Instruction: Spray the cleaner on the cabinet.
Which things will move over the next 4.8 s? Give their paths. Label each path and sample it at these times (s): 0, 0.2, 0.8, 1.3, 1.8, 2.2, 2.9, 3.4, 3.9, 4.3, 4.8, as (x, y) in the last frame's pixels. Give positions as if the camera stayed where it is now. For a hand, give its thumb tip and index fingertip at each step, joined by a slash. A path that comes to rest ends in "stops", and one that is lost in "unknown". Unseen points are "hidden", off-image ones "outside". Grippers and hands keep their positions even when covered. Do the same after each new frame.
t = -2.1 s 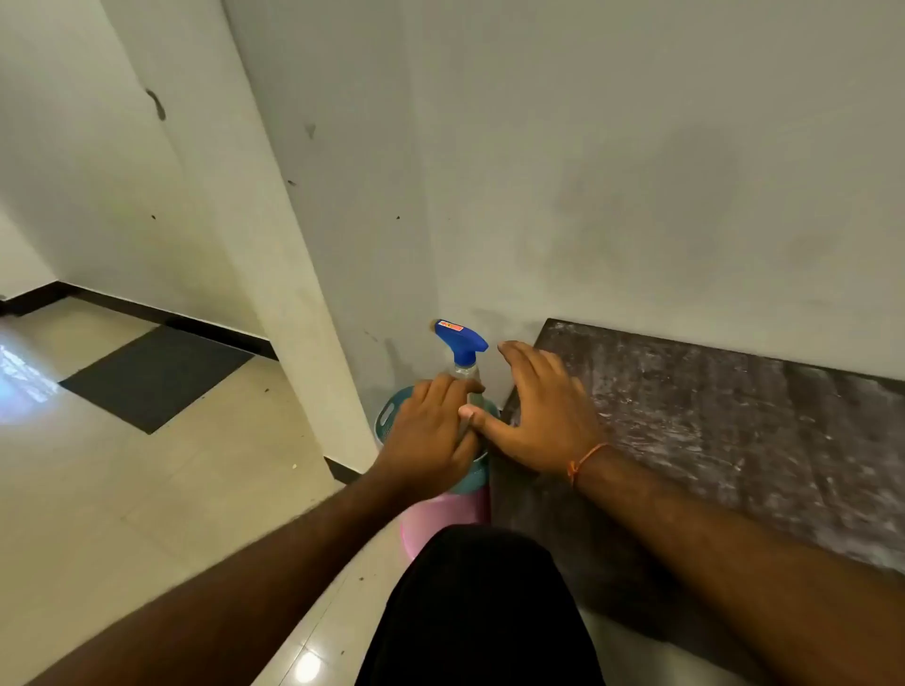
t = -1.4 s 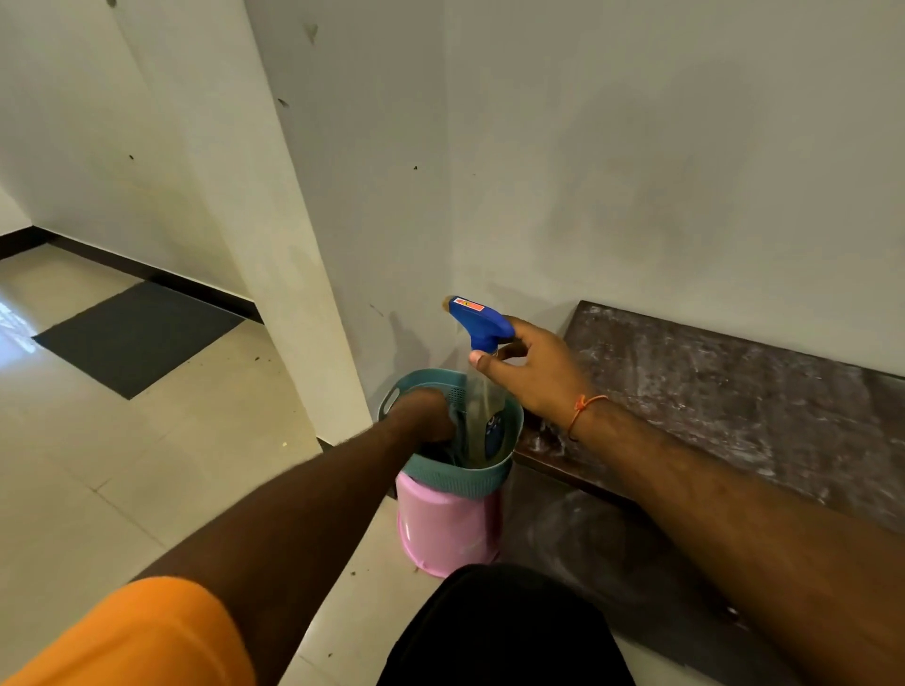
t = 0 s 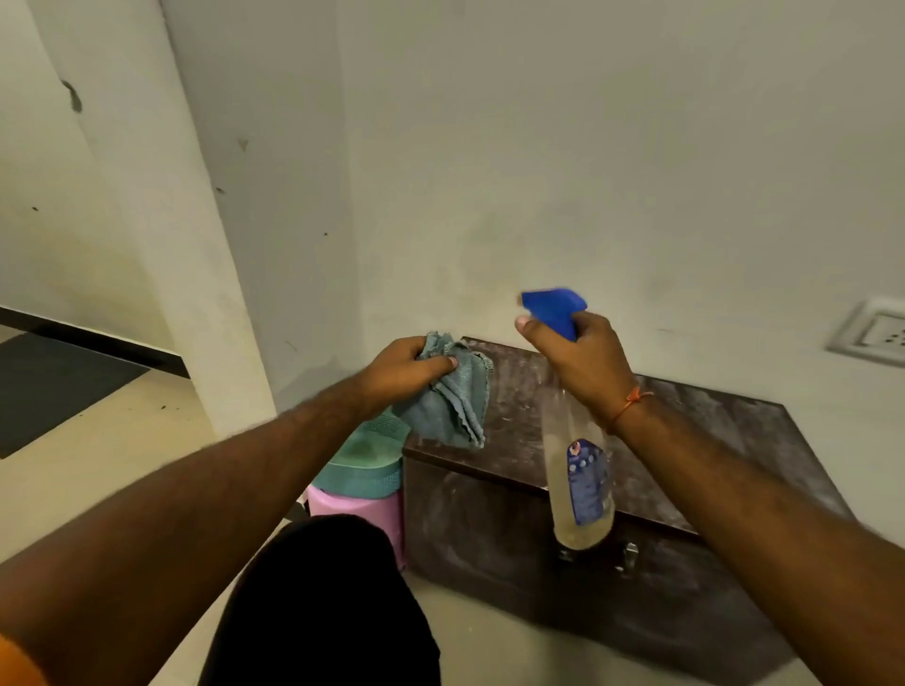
clear spray bottle with blue nozzle: (574, 438) (630, 499) (597, 550) (543, 544) (553, 558) (575, 521) (679, 612) (747, 661) (748, 592) outside outside
light blue rag: (450, 393) (468, 419) (454, 475) (437, 489) (440, 493) (480, 471) (543, 544) (596, 555) (635, 527) (637, 576) (714, 574)
left hand: (455, 361)/(459, 359) (469, 377)/(470, 389) (449, 445)/(449, 450) (440, 458)/(434, 461) (444, 463)/(439, 467) (488, 439)/(482, 444) (539, 511)/(538, 510) (598, 528)/(588, 527) (636, 501)/(631, 502) (643, 546)/(637, 546) (721, 550)/(713, 549)
right hand: (527, 317)/(545, 353) (585, 349)/(573, 407) (542, 391)/(550, 461) (495, 398)/(503, 459) (485, 415)/(505, 473) (545, 378)/(541, 429) (617, 442)/(612, 502) (698, 470)/(676, 518) (743, 421)/(707, 474) (781, 500)/(756, 568) outside/(861, 594)

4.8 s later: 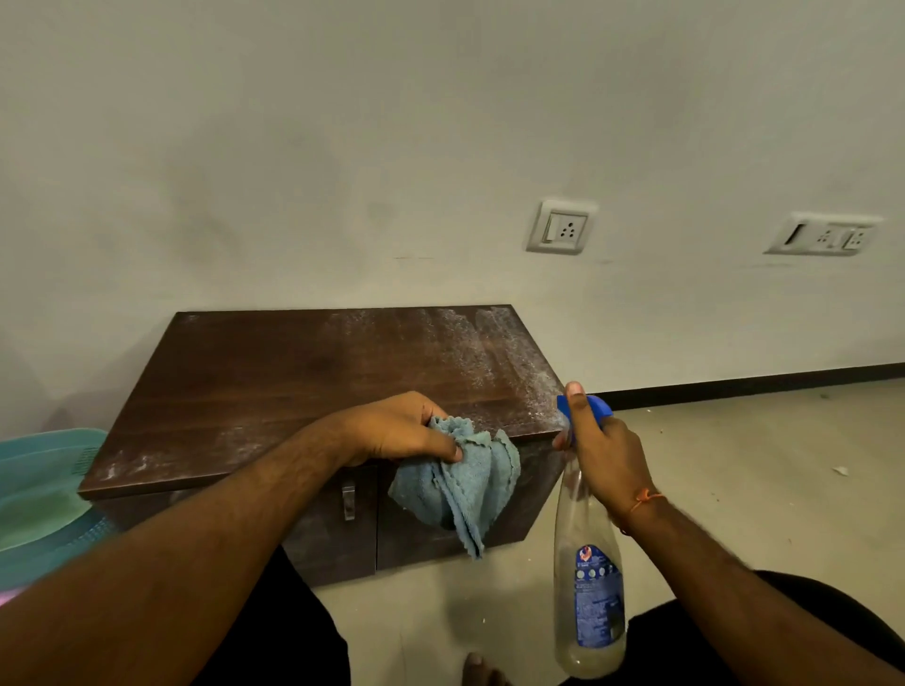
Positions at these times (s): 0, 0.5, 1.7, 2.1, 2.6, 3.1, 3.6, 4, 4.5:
clear spray bottle with blue nozzle: (588, 549) (565, 508) outside outside outside outside outside outside outside
light blue rag: (460, 478) (462, 455) outside (125, 681) outside (206, 660) (305, 619) (353, 592) (373, 583)
left hand: (460, 455)/(457, 455) (454, 435)/(453, 436) outside (123, 656)/(130, 640) (131, 666)/(143, 645) (209, 628)/(218, 615) (316, 592)/(321, 585) (368, 567)/(369, 559) (387, 559)/(387, 553)
right hand: (578, 387)/(556, 444) (570, 364)/(544, 413) (256, 561)/(294, 595) (189, 569)/(238, 595) (219, 612)/(283, 640) (302, 592)/(352, 627) (416, 542)/(426, 608) (461, 533)/(462, 599) (481, 534)/(472, 605)

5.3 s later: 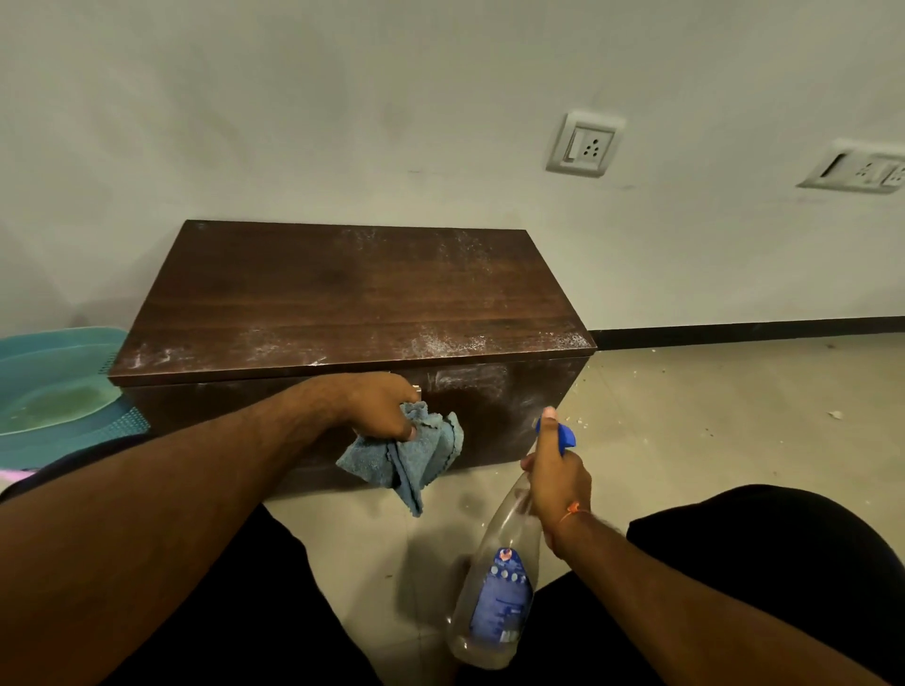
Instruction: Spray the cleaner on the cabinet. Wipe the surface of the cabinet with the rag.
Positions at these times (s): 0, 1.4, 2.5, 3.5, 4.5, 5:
clear spray bottle with blue nozzle: (509, 559) outside outside outside stops
light blue rag: (404, 454) outside outside outside (280, 300) (177, 319)
teal plastic basket: (59, 396) (81, 382) (98, 366) stops
left hand: (415, 431)/(411, 430) outside outside outside (288, 388)/(267, 309) (227, 431)/(182, 327)
right hand: (550, 414)/(518, 465) outside outside outside (292, 325)/(284, 285) (180, 359)/(170, 317)

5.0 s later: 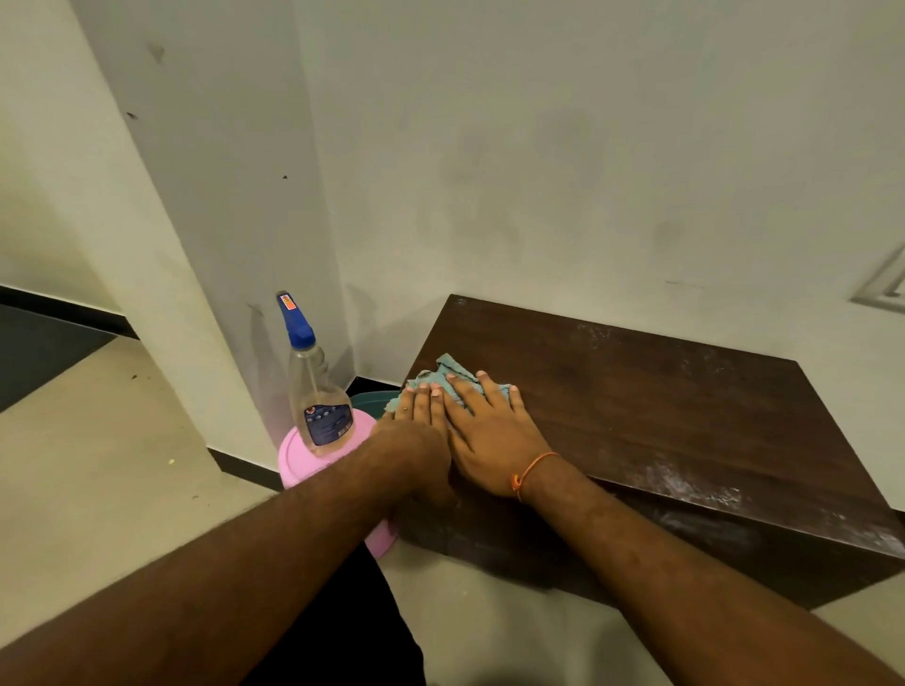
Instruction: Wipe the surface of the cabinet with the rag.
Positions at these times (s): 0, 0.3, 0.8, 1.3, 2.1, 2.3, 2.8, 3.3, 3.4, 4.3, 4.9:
light blue rag: (443, 388) (538, 405) (406, 391) (522, 359) (478, 328) (452, 306) (478, 328) (544, 422) (544, 407) (600, 447) (600, 444)
left hand: (456, 501)/(441, 393) (544, 507)/(535, 405) (431, 488)/(396, 398) (447, 502)/(427, 403) (466, 493)/(438, 398) (465, 495)/(437, 398) (465, 491)/(436, 395) (469, 492)/(439, 395) (474, 493)/(443, 395) (534, 506)/(525, 406) (541, 503)/(529, 402)
right hand: (439, 424)/(436, 383) (547, 444)/(539, 400) (404, 436)/(394, 387) (524, 374)/(524, 344) (477, 338)/(479, 311) (455, 317)/(460, 295) (484, 342)/(484, 315) (562, 442)/(546, 398) (558, 427)/(551, 386) (629, 483)/(613, 427) (627, 471)/(606, 419)

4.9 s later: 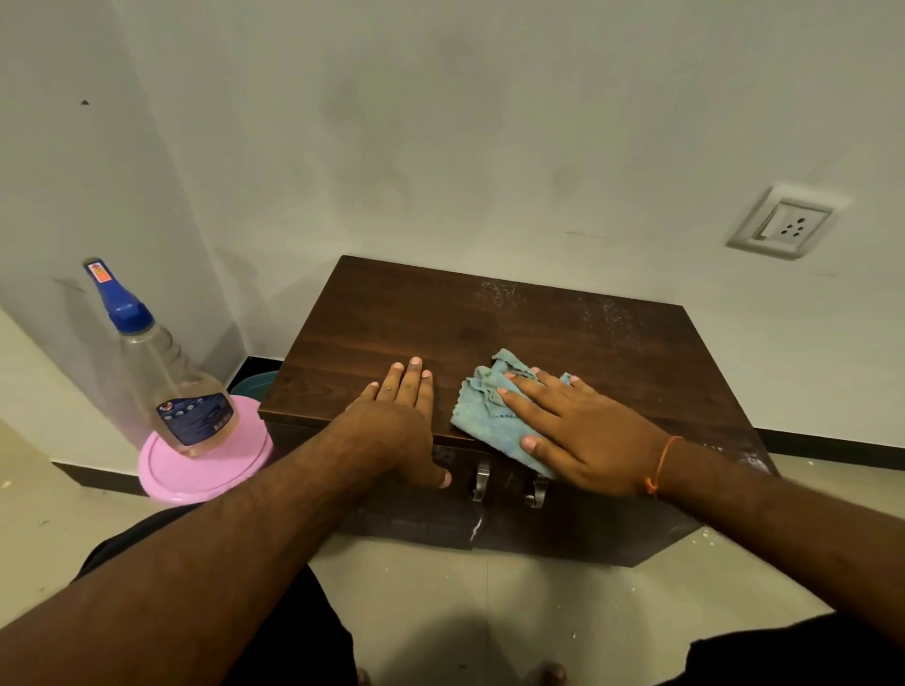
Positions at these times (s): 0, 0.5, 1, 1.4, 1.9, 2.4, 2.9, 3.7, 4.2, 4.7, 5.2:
light blue rag: (502, 407) (454, 338) (484, 295) (490, 328) (427, 325) (376, 318) (391, 341) (441, 397) (520, 393) (579, 394) (612, 385)
left hand: (446, 476)/(430, 370) (448, 476)/(429, 369) (445, 481)/(428, 368) (439, 481)/(427, 370) (442, 476)/(421, 367) (425, 477)/(395, 349) (330, 489)/(312, 343) (387, 507)/(402, 372) (428, 491)/(454, 377) (480, 480)/(497, 390) (506, 475)/(532, 396)
right hand: (529, 433)/(508, 381) (465, 360)/(461, 323) (480, 311)/(486, 284) (506, 342)/(501, 308) (442, 343)/(434, 307) (380, 353)/(377, 309) (405, 360)/(396, 323) (457, 421)/(440, 374) (544, 424)/(531, 377) (593, 416)/(583, 374) (628, 411)/(612, 376)

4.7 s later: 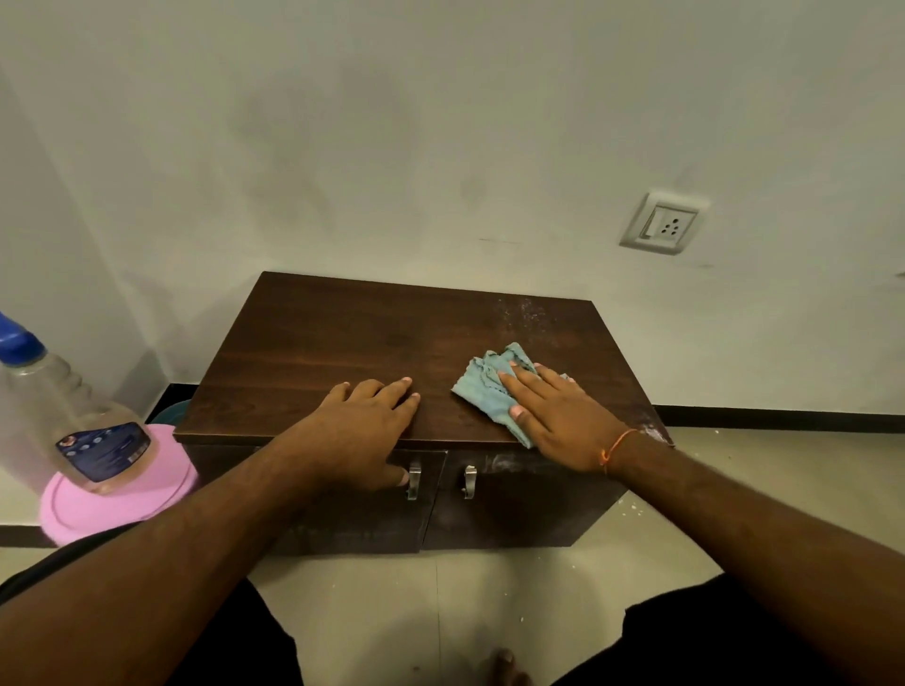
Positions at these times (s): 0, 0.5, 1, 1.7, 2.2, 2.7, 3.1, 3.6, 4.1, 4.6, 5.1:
light blue rag: (499, 388) (529, 377) (582, 373) (524, 356) (519, 310) (535, 311) (461, 317) (514, 353) (457, 404) (414, 411) (605, 412)
left hand: (410, 477)/(422, 391) (434, 470)/(455, 393) (440, 466)/(463, 391) (455, 429)/(451, 373) (452, 408)/(447, 354) (440, 396)/(437, 348) (436, 389)/(431, 347) (330, 316)/(317, 292) (336, 331)/(331, 306) (340, 366)/(349, 330) (358, 374)/(367, 335)
right hand: (511, 406)/(502, 369) (543, 399)/(529, 368) (597, 392)/(583, 366) (549, 380)/(531, 358) (527, 324)/(523, 309) (546, 328)/(538, 307) (483, 340)/(467, 317) (532, 372)/(519, 345) (480, 429)/(461, 392) (443, 436)/(424, 406) (622, 430)/(617, 403)

